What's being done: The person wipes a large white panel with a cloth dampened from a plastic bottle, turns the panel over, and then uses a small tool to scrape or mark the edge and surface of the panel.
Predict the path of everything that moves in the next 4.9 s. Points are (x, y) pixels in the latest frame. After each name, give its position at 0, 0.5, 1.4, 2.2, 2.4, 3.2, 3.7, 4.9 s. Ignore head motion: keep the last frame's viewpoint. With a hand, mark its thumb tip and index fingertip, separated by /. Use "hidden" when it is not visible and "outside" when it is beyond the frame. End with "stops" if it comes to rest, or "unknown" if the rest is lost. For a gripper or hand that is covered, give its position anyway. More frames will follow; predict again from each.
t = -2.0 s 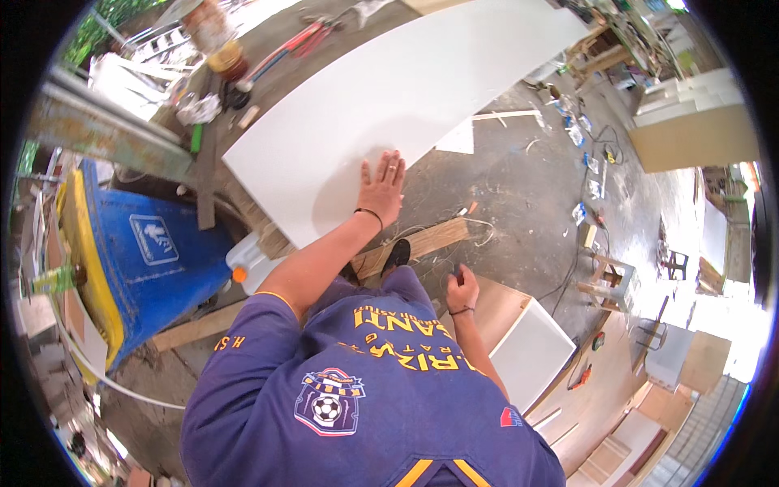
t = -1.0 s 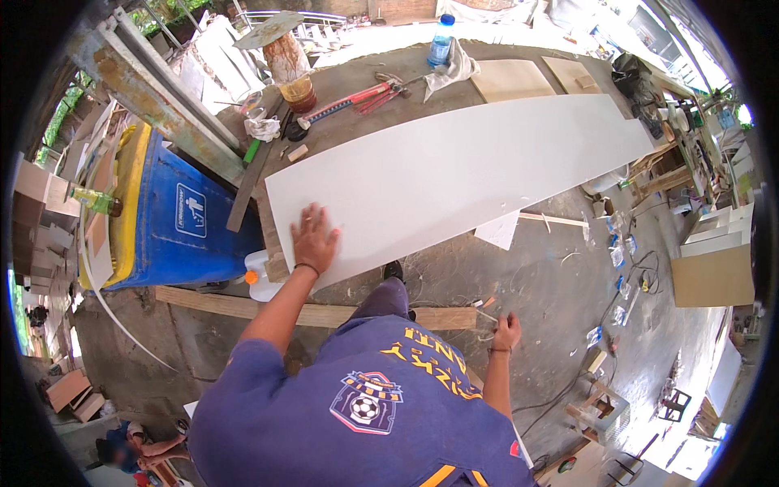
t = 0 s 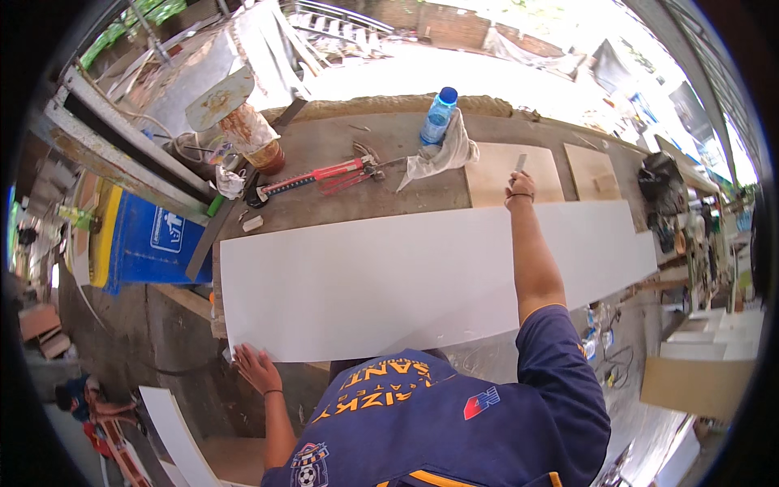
off-white cloth rag: (447, 151) (447, 151) (450, 154) (459, 279) (453, 280) (445, 272) (446, 271) (514, 353)
plastic bottle with blue cap: (438, 117) (438, 117) (444, 125) (438, 258) (431, 253) (428, 242) (436, 239) (419, 158)
left hand: (261, 351)/(241, 345) (314, 393)/(291, 396) (317, 345)/(278, 348) (454, 273)/(437, 245) (436, 272)/(426, 242) (427, 259)/(421, 232) (431, 256)/(428, 231) (426, 166)/(409, 144)
right hand: (516, 171)/(516, 171) (460, 115)/(460, 120) (440, 101)/(447, 91) (485, 238)/(473, 218) (483, 246)/(472, 227) (484, 260)/(476, 229) (488, 263)/(482, 231) (536, 386)/(559, 358)

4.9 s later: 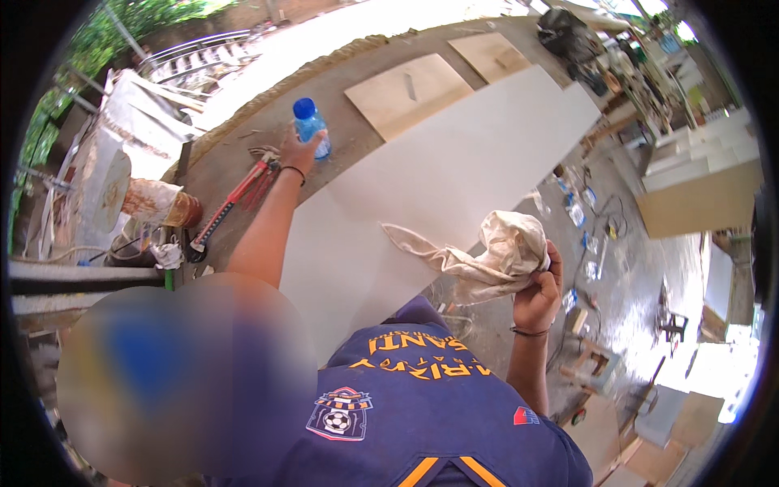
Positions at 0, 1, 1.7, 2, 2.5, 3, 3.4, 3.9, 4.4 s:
off-white cloth rag: (502, 256) (416, 334) (365, 335) (348, 342) (292, 382) (306, 377) (329, 362) (352, 338) (376, 324)
left hand: (322, 132)/(298, 122) (242, 294)/(230, 276) (255, 292)/(240, 271) (254, 291)/(239, 269) (254, 291)/(239, 270) (248, 293)/(234, 272) (247, 295)/(233, 276) (270, 268)/(249, 253) (268, 271)/(246, 256)
right hand: (536, 277)/(544, 239) (420, 327)/(414, 305) (339, 358)/(333, 344) (333, 366)/(328, 354) (285, 408)/(275, 402) (292, 399)/(283, 392) (308, 379)/(308, 371) (338, 347)/(343, 331) (354, 350)/(348, 342)

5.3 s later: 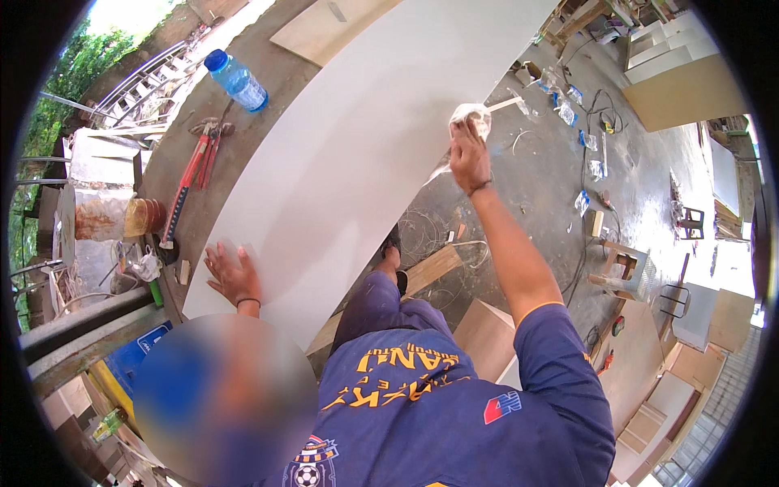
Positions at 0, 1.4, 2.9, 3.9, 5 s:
off-white cloth rag: (470, 122) (482, 96) (488, 93) (496, 82) (484, 96)
right hand: (450, 150)/(445, 137) (469, 116)/(466, 103) (480, 107)/(479, 102) (500, 80)/(495, 76) (483, 100)/(483, 102)

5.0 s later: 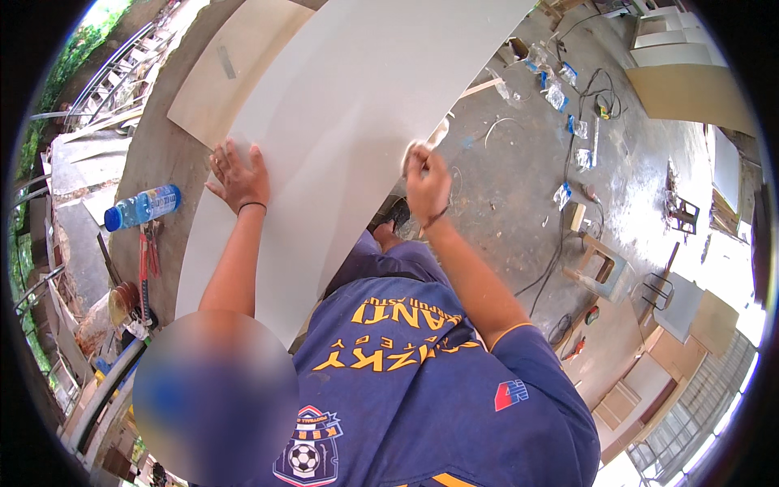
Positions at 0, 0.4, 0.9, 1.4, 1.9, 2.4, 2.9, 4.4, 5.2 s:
off-white cloth rag: (419, 149) (416, 158) (428, 154) (437, 144) (459, 99) (452, 123) (468, 98) (509, 29) (528, 25)
right hand: (416, 156)/(416, 155) (420, 158)/(421, 156) (434, 147)/(437, 152) (445, 136)/(447, 140) (468, 90)/(467, 96) (474, 71)/(472, 75) (493, 49)/(491, 52) (499, 44)/(495, 29) (519, 36)/(520, 24)

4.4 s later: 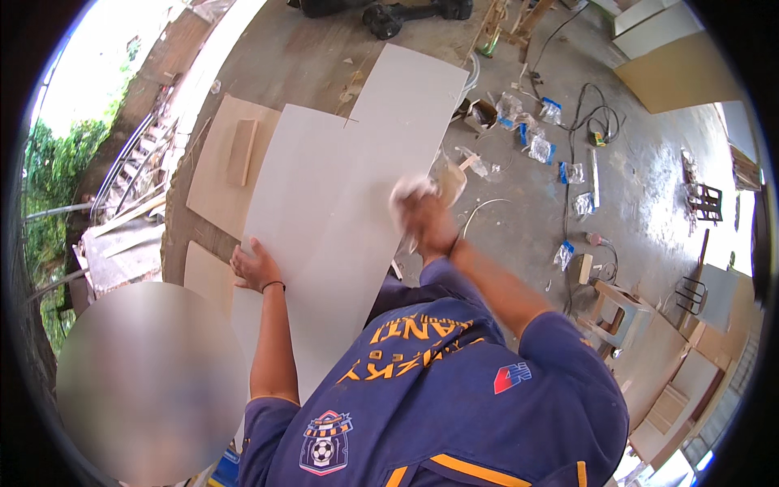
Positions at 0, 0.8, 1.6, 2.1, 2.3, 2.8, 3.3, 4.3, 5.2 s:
off-white cloth rag: (420, 187) (454, 147) (445, 131) (416, 174) (430, 163) (391, 228) (394, 185) (361, 311) (377, 281)
left hand: (252, 240)/(236, 248) (251, 244)/(237, 253) (253, 244)/(239, 254) (254, 243)/(239, 253) (253, 244)/(239, 253) (256, 239)/(242, 246) (273, 241)/(256, 238) (339, 412)/(346, 388) (330, 379)/(332, 366)
right hand: (408, 220)/(402, 199) (444, 170)/(444, 147) (415, 159)/(401, 134) (390, 219)/(378, 201) (417, 115)/(409, 94) (344, 261)/(320, 255) (341, 212)/(316, 199) (342, 361)/(325, 364) (357, 282)/(333, 271)

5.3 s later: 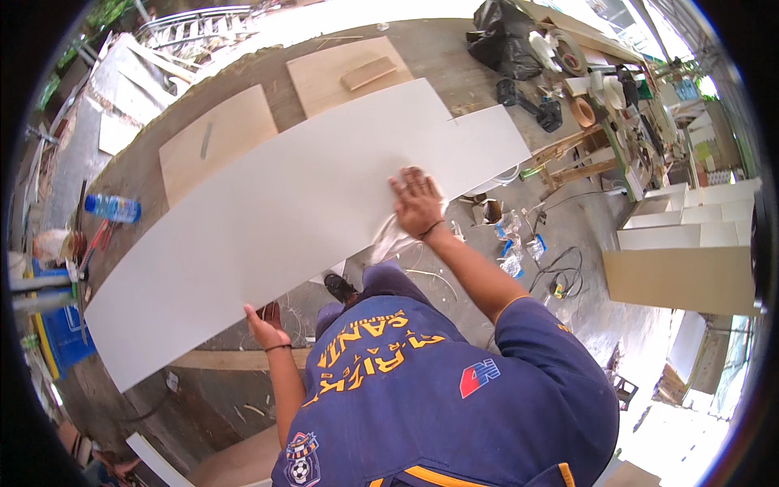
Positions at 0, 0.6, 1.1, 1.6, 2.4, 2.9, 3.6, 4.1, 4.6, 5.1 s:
large white notched panel: (290, 209) (281, 220) (251, 241) (247, 211) (239, 257) (233, 179) (506, 78) (452, 250) (327, 313) (247, 305)
off-white cloth rag: (402, 225) (516, 167) (424, 61) (435, 73) (435, 73) (435, 73) (435, 73) (435, 73) hidden hidden
left hand: (243, 305)/(252, 296) (243, 315)/(252, 301) (252, 309)/(264, 302) (251, 290)/(264, 284) (274, 347)/(284, 315) (332, 367)/(348, 336) (523, 384)/(493, 361) (503, 438)/(473, 430) (408, 437)/(393, 433) (360, 431)/(349, 425)
right hand: (399, 203)/(393, 179) (536, 133)/(534, 127) (395, 9)/(391, 0) (283, 134)/(294, 121) (377, 190)/(394, 174) (513, 194)/(507, 194) (555, 166)/(521, 147) unknown

